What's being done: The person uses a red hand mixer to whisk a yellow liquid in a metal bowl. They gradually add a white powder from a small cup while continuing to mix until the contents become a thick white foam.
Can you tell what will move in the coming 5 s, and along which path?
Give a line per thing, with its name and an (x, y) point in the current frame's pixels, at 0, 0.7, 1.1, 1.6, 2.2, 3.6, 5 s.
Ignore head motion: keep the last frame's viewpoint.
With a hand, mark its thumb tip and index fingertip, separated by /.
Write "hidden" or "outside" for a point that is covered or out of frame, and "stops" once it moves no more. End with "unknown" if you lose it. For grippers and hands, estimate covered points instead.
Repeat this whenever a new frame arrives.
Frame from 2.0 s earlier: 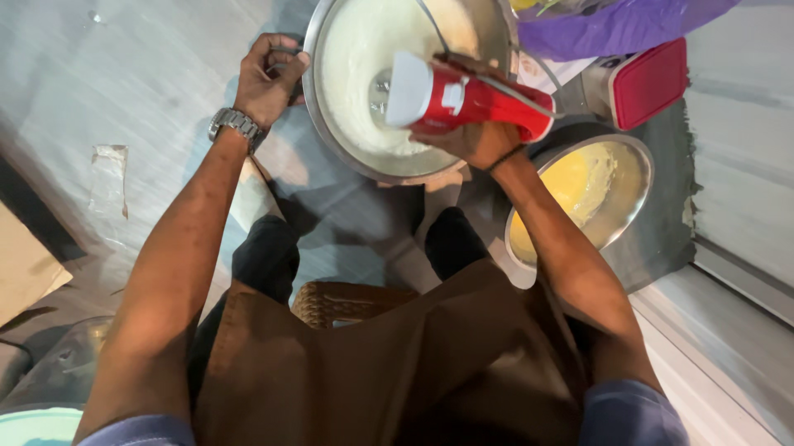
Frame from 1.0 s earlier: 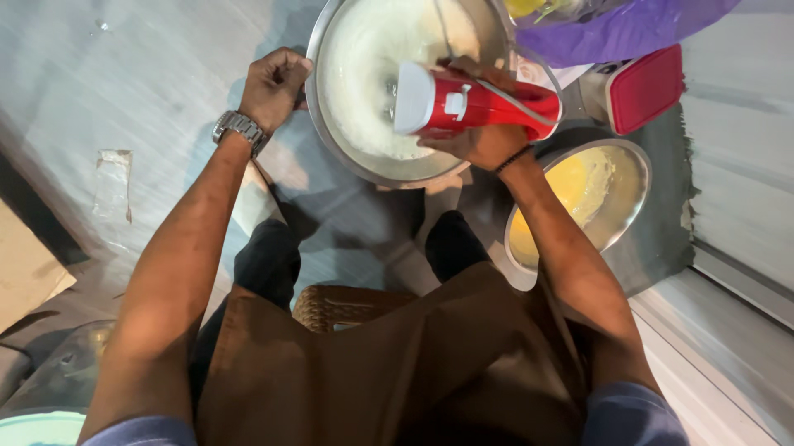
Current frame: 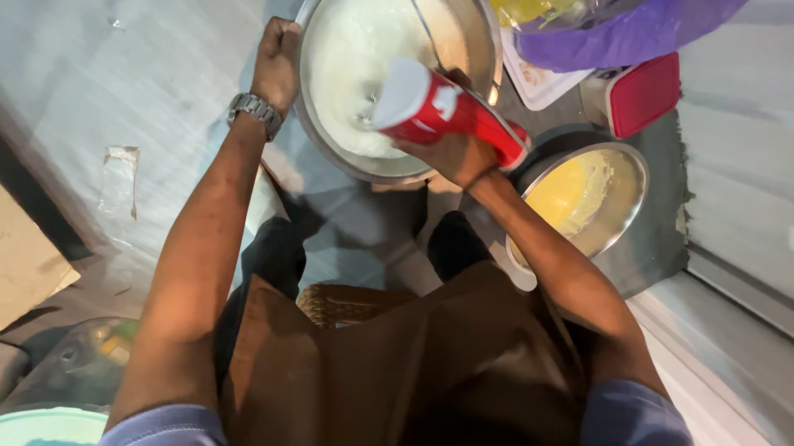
red and white hand mixer: (444, 111) (428, 70) (489, 53) (477, 101) (424, 55) (466, 46) (480, 116)
right hand: (406, 156)/(412, 126) (383, 115)/(422, 110) (430, 88)/(460, 65) (430, 135)/(462, 87) (372, 98)/(405, 79) (409, 79)/(442, 76) (430, 148)/(462, 100)

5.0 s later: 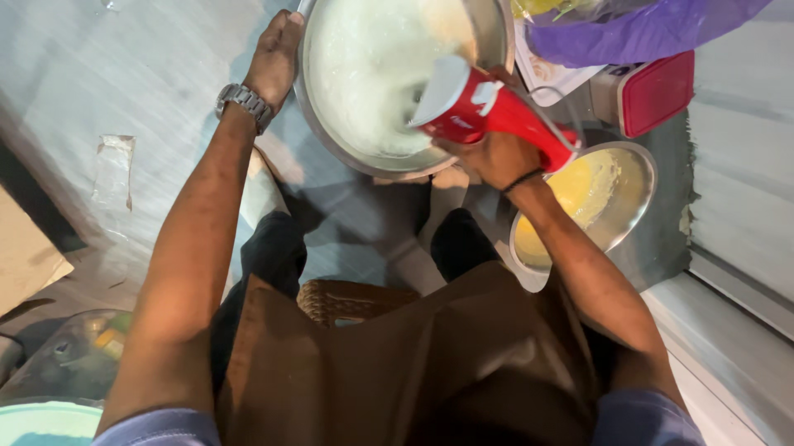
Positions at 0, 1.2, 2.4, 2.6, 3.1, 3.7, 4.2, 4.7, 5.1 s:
red and white hand mixer: (486, 111) (460, 47) (443, 78) (443, 73) (484, 118) (454, 91) (500, 44) (476, 92) (473, 42)
left hand: (299, 9)/(314, 28) (294, 8)/outside (297, 9)/(298, 38) stops
right hand: (435, 143)/(469, 94) (404, 82)/(433, 76) (410, 127)/(414, 98) (402, 121)/(409, 98) (436, 153)/(454, 92) (408, 140)/(439, 140) (436, 70)/(473, 67) (424, 132)/(455, 94) (429, 84)/(436, 73)

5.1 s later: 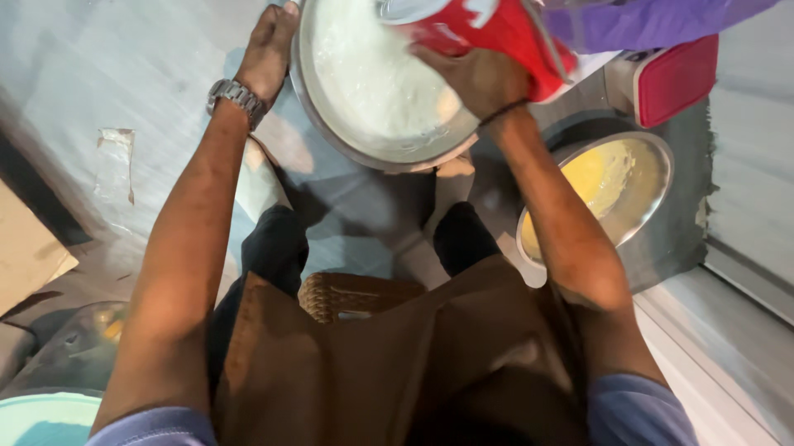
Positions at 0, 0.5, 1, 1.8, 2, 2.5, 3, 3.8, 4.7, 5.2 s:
red and white hand mixer: (481, 27) (506, 97) (436, 74) (439, 99) (495, 109) (430, 70) (479, 58) (436, 41) (436, 59) (492, 25)
right hand: (436, 72)/(443, 60) (453, 133)/(478, 78) (392, 123)/(422, 93) (396, 137)/(422, 101) (441, 140)/(472, 78) (388, 113)/(419, 70) (430, 106)/(453, 93) (388, 91)/(420, 58) (393, 111)/(423, 63) (429, 66)/(455, 47)

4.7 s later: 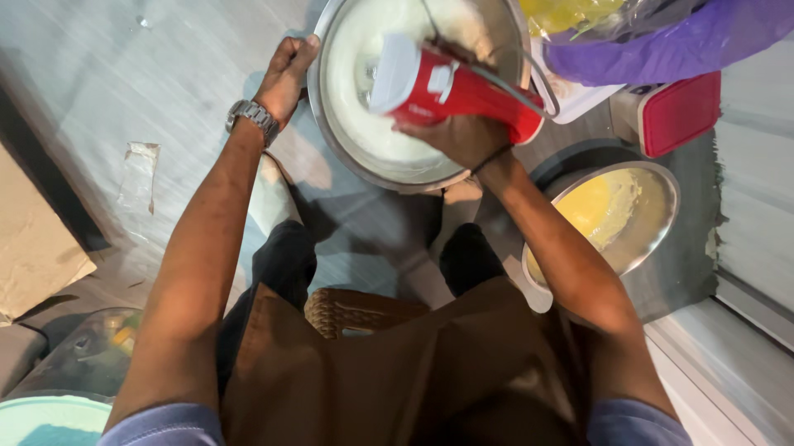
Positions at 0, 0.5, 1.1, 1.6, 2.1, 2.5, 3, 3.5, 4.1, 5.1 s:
red and white hand mixer: (447, 87) (501, 57) (516, 102) (462, 126) (482, 52) (482, 137) (466, 62) (518, 105) (489, 137) (520, 100)
right hand: (404, 134)/(434, 90) (439, 94)/(465, 77) (457, 133)/(495, 84) (413, 162)/(431, 112) (436, 98)/(440, 75) (436, 169)/(462, 112) (431, 107)/(431, 81) (458, 130)/(489, 85) (437, 168)/(466, 104) (457, 135)/(493, 100)

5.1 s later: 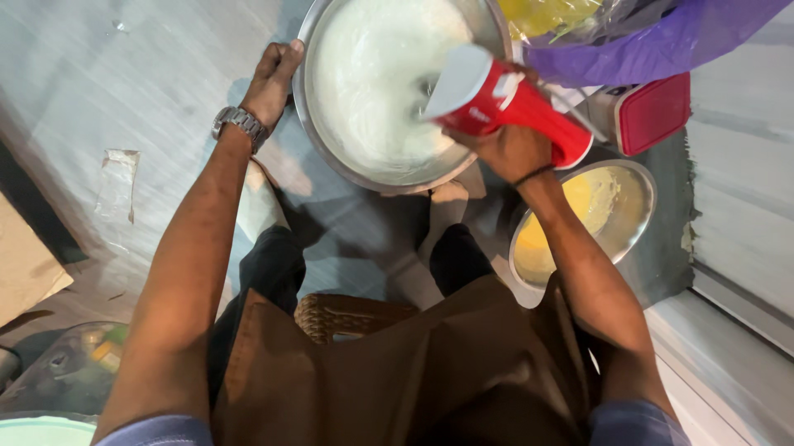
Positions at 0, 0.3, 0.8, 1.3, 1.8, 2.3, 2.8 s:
red and white hand mixer: (502, 102) (448, 49) (433, 61) (423, 72) (498, 123) (441, 64) (502, 95)
right hand: (443, 137)/(476, 102) (398, 93)/(435, 91) (373, 92)/(413, 70) (367, 114)/(413, 83) (446, 156)/(478, 99) (400, 114)/(414, 84) (438, 120)/(469, 95)

